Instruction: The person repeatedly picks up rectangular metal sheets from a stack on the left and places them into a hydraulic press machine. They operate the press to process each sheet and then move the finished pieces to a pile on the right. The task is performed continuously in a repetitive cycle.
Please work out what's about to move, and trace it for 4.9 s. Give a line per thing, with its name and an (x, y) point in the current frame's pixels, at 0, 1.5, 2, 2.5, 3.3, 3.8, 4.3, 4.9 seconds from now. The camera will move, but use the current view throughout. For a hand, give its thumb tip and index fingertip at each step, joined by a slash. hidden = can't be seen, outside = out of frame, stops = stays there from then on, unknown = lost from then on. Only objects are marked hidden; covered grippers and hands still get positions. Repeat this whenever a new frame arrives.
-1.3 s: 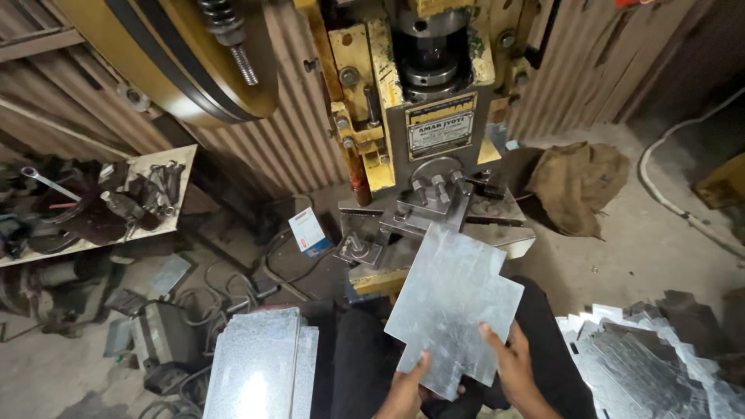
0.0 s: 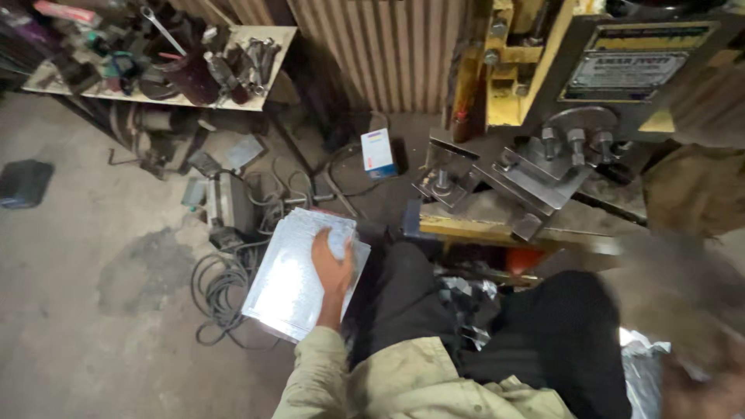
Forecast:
notched metal sheet: (681, 300) outside stops
galvanized metal sheet: (296, 275) (547, 280) (545, 236) (535, 256) (527, 238) (527, 253) (537, 264) (551, 222)
left hand: (350, 240)/(328, 227) (506, 251)/(496, 209) (508, 278)/(546, 253) (501, 286)/(537, 273) (526, 273)/(514, 246) (529, 300)/(517, 272) (546, 350)/(556, 310) (543, 269)/(560, 245)
right hand: (723, 333)/(715, 327) (564, 326)/(558, 306) (566, 270)/(558, 258) (597, 295)/(556, 273) (591, 255)/(576, 243) (613, 268)/(632, 242) (560, 289)/(567, 277) (580, 236)/(585, 226)

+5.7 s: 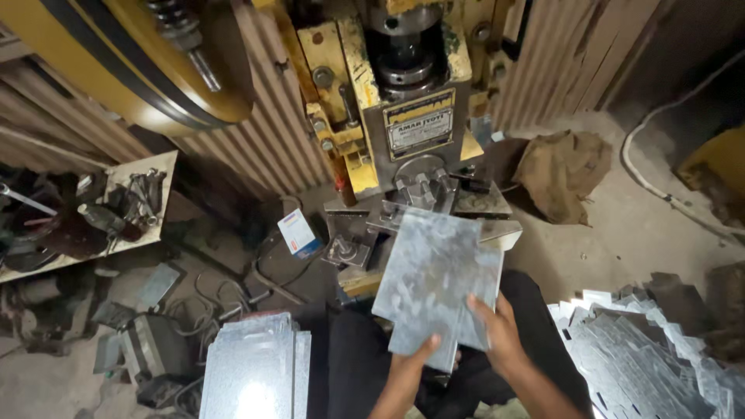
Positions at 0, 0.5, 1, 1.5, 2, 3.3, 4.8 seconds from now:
galvanized metal sheet: (439, 286) (436, 251) (521, 260) (621, 347) stops
galvanized metal sheet: (248, 377) (248, 377) (248, 377) outside (320, 333) (433, 246) (424, 255)
left hand: (434, 340)/(429, 323) (432, 283)/(425, 273) (318, 299)/(306, 291) (311, 402)/(283, 380) (314, 333)/(317, 317) (420, 284)/(432, 256) (430, 278)/(418, 264)
right hand: (472, 297)/(470, 284) (467, 250)/(465, 237) (553, 273)/(548, 264) (523, 306)/(527, 295) (448, 327)/(443, 324) (462, 260)/(460, 251) (481, 253)/(496, 214)

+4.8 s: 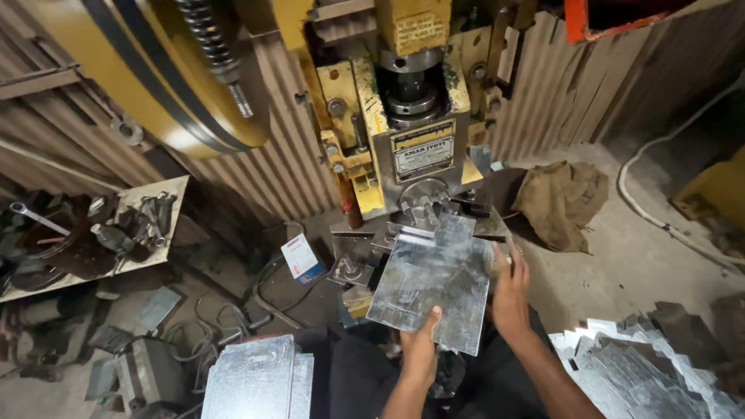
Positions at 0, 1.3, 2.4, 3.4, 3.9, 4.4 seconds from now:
galvanized metal sheet: (433, 286) (437, 292) (445, 317) (486, 294) (554, 338) (630, 386)
galvanized metal sheet: (250, 384) (250, 384) (250, 384) (250, 384) outside (307, 383)
left hand: (437, 311)/(425, 298) (471, 411)/(469, 356) (438, 377)/(425, 349) (349, 326)/(349, 318) outside outside
right hand: (486, 287)/(499, 249) (467, 295)/(471, 282) (478, 335)/(477, 321) (522, 302)/(516, 295) (560, 341)/(564, 344) (463, 361)/(458, 350)

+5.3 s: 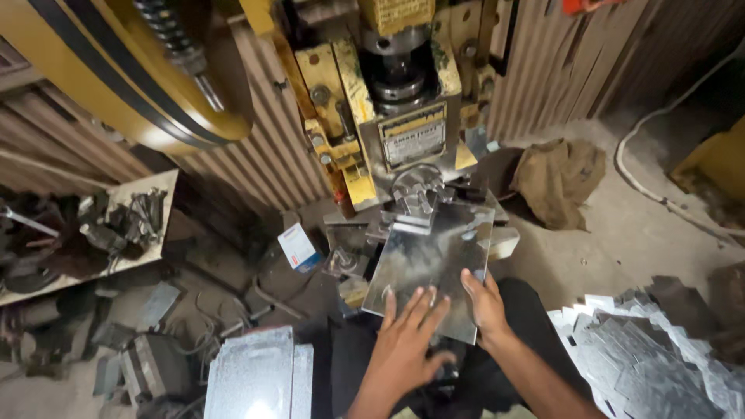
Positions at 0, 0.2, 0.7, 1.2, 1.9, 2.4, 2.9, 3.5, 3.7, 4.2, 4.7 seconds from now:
galvanized metal sheet: (433, 268) (436, 266) (428, 310) (434, 271) (429, 319) (440, 256) (437, 253) (441, 294) (437, 264) (431, 263) hidden
galvanized metal sheet: (251, 379) (251, 379) (251, 379) (251, 379) (251, 379) (251, 379) (251, 379) (251, 379) (251, 379) (251, 379) (234, 412)
left hand: (445, 349)/(445, 301) (425, 305)/(440, 277) (415, 352)/(408, 331) (440, 302)/(429, 288) (441, 404)/(457, 374) (461, 373)/(452, 310) (431, 299)/(442, 272) (432, 348)/(424, 327) (432, 307)/(424, 292) (431, 296)/(425, 283) (290, 370)/(253, 369)
right hand: (466, 271)/(462, 260) (468, 269)/(465, 260) (472, 329)/(464, 317) (471, 265)/(464, 257) (481, 331)/(492, 310) (466, 260)/(466, 254) (471, 258)/(469, 248) (475, 317)/(473, 302) (469, 271)/(464, 261) (467, 264)/(465, 251) (591, 301)/(587, 303)

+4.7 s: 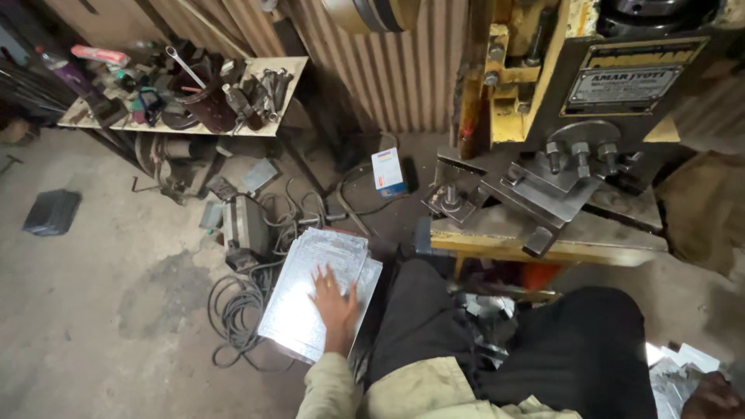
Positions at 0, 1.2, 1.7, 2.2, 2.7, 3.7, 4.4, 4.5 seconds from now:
galvanized metal sheet: (312, 296) (633, 312) (632, 247) (593, 270) (562, 293) (561, 309) (594, 244) (590, 240)
left hand: (359, 278)/(327, 264) (527, 264)/(513, 216) (525, 292)/(566, 262) (521, 302)/(547, 281) (520, 341)/(505, 301) (534, 342)/(536, 302) (529, 326)/(557, 270) (532, 282)/(558, 250)
right hand: (726, 352)/(717, 351) (581, 343)/(575, 326) (588, 271)/(577, 263) (628, 295)/(579, 280) (592, 315)/(584, 301) (612, 298)/(626, 272) (586, 257)/(589, 246) (583, 255)/(589, 244)

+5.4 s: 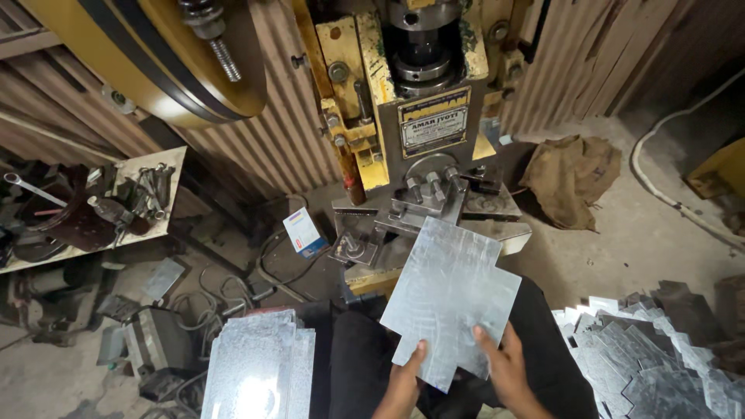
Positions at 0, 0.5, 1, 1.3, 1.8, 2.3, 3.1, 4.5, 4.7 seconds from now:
galvanized metal sheet: (451, 300) (448, 258) (474, 270) (555, 366) stops
galvanized metal sheet: (250, 372) (250, 372) (250, 372) (237, 376) (229, 391) (230, 380) (361, 346) (464, 308) (446, 310)
left hand: (422, 343)/(422, 330) (443, 292)/(435, 277) (403, 302)/(411, 294) (298, 354)/(264, 344) (297, 376)/(266, 366) (257, 348)/(208, 355) (330, 305)/(332, 325) (427, 334)/(423, 306) (428, 346)/(422, 337)
right hand: (477, 329)/(480, 313) (496, 255)/(482, 244) (531, 278)/(522, 276) (637, 322)/(629, 318) (475, 303)/(474, 303) (454, 330)/(450, 327) (449, 364)/(446, 346) (490, 300)/(468, 293) (480, 328)/(472, 317)

